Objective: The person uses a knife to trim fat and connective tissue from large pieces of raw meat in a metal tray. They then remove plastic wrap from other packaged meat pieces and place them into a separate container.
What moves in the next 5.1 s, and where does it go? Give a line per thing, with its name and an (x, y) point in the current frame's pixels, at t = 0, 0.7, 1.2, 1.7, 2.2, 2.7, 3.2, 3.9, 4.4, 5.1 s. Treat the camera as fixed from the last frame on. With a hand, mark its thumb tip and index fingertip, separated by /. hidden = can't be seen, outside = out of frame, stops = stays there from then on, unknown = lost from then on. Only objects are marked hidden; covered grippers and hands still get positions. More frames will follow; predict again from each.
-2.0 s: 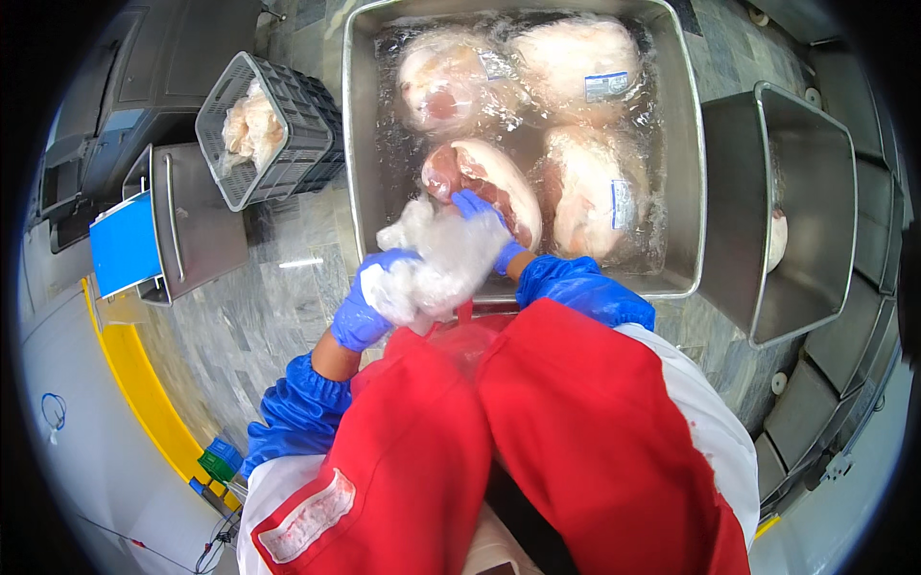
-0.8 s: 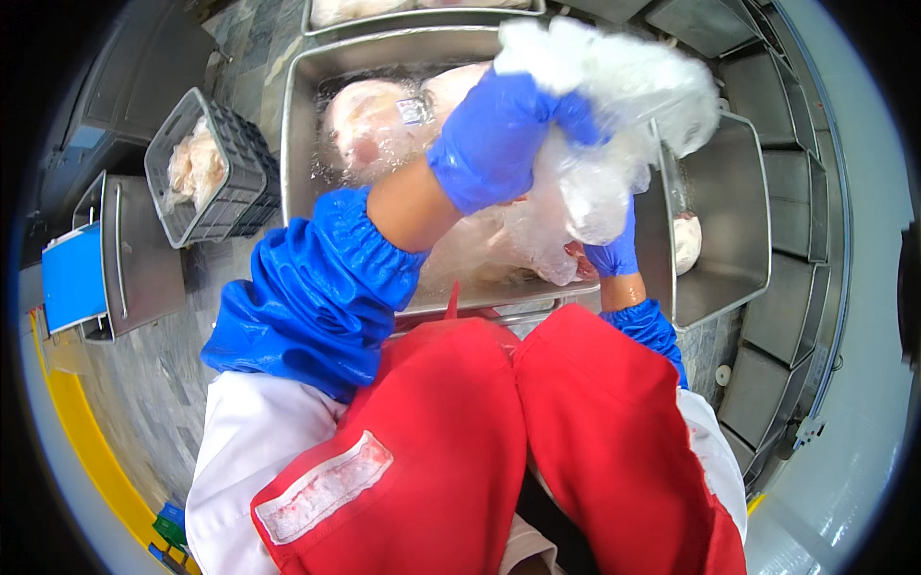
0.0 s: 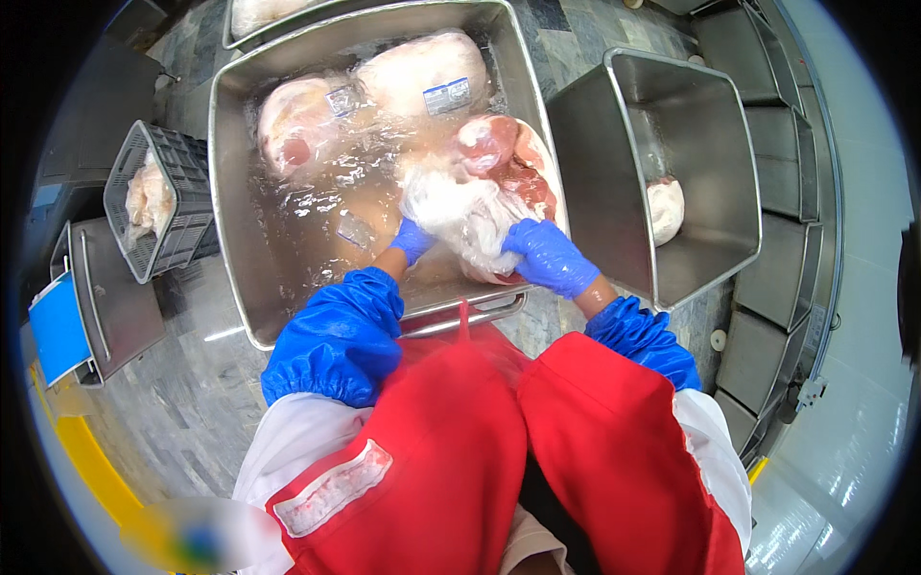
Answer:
unwrapped raw ham: (511, 172) (497, 176) (501, 192) stops
blue and white loose label: (354, 230) (354, 230) (349, 231) (287, 244) (157, 224) (167, 212) stops
black-handled knife: hidden hidden hidden hidden hidden hidden hidden (171, 222) (201, 222) (161, 264)
left hand: (453, 205)/(453, 192) (464, 225)/(451, 193) (364, 247)/(358, 239) (261, 277)/(265, 262) (128, 266)/(129, 258) (165, 312)/(162, 300) (158, 362)/(161, 359) (187, 402)/(192, 401) (169, 355)/(173, 350) (130, 273)/(119, 255)
right hand: (518, 258)/(510, 246) (464, 265)/(445, 236) (443, 264)/(438, 247) (375, 285)/(370, 271) (292, 297)/(292, 279) (201, 285)/(205, 270) (238, 231)/(233, 239) (175, 221)/(181, 220) (204, 213)/(208, 212) (169, 301)/(179, 287)

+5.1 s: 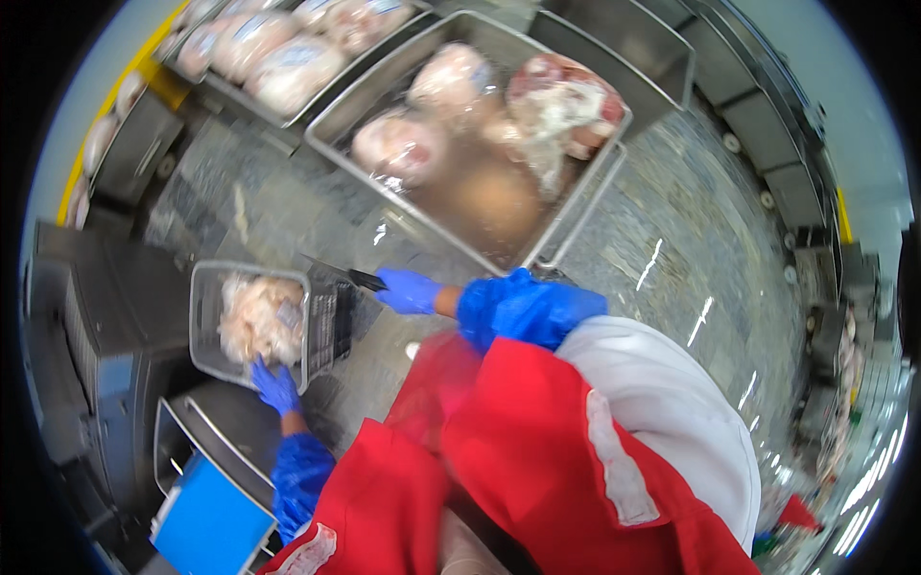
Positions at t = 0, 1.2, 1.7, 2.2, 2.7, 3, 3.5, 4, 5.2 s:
clear plastic wrap: (554, 126) (545, 120) (537, 128) (532, 136) (536, 141) (529, 146) (530, 149) (529, 151) (522, 147)
unwrapped raw ham: (568, 103) (573, 106) (564, 108) (562, 110) (566, 112) (559, 116) stops
black-handled knife: (350, 275) (672, 101) (640, 81) (636, 69) (636, 83) (631, 67) (628, 67) (620, 65) (628, 61)
left hand: (282, 366)/(258, 354) (592, 104)/(582, 99) (578, 113)/(566, 104) (561, 106)/(557, 113) (558, 108)/(555, 116) (550, 110)/(548, 120) (550, 112)/(548, 122) (548, 116)/(549, 125) (545, 124)/(534, 128)
right hand: (382, 298)/(384, 285) (689, 122)/(684, 109) (665, 90)/(652, 80) (661, 66)/(641, 64) (662, 87)/(646, 80) (653, 64)/(636, 62) (652, 63)/(633, 61) (644, 55)/(624, 57) (658, 58)/(637, 56)

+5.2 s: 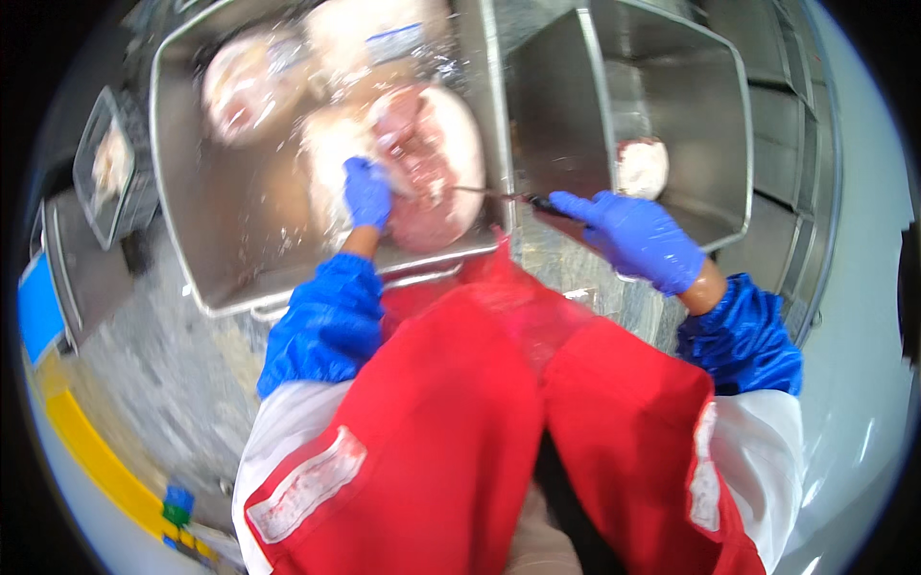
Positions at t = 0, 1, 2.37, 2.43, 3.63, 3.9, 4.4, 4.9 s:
clear plastic wrap: (353, 165) (355, 191) (365, 203) (365, 201) (360, 203) (360, 208) stops
unwrapped raw ham: (427, 165) (417, 168) (414, 160) (413, 159) (411, 161) (410, 163) (405, 160) (402, 162)
black-handled knife: (521, 198) (450, 210) (414, 160) (409, 171) (412, 138) (419, 133) (417, 139) (403, 181)
left hand: (373, 167)/(361, 161) (393, 200)/(393, 201) (399, 227)/(393, 220) (400, 224)/(393, 217) (399, 231)/(397, 224) (383, 238)/(382, 234) (378, 248)/(376, 241) (380, 236)/(378, 230)
right hand: (597, 237)/(560, 201) (506, 261)/(489, 224) (463, 156)/(434, 146) (464, 179)/(432, 164) (439, 120)/(424, 118) (452, 109)/(436, 108) (455, 126)/(443, 118) (441, 196)/(437, 180)

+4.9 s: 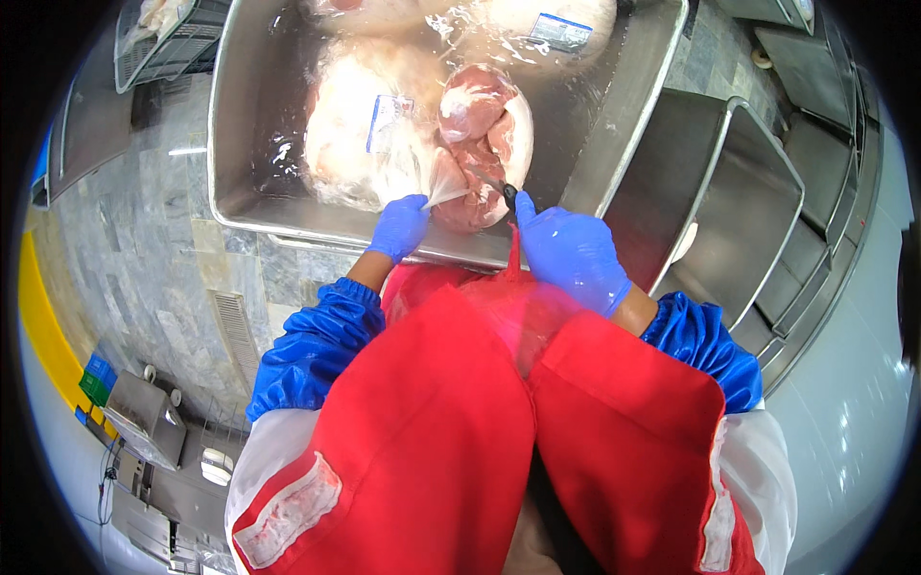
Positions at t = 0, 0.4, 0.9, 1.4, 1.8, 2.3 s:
clear plastic wrap: (412, 167) (410, 166) (419, 168) (406, 170) (409, 146) (403, 148)
black-handled knife: (502, 188) (486, 195) (488, 160) (511, 131) (537, 155) (554, 173)
left hand: (427, 209)/(425, 200) (428, 206)/(427, 196) (429, 209)/(426, 201) (402, 219)/(402, 210) (408, 189)/(413, 161) (442, 177)/(443, 166)
right hand: (535, 227)/(536, 206) (522, 235)/(523, 214) (519, 176)/(519, 156) (553, 123)/(547, 116) (578, 178)/(585, 163) (586, 212)/(596, 197)

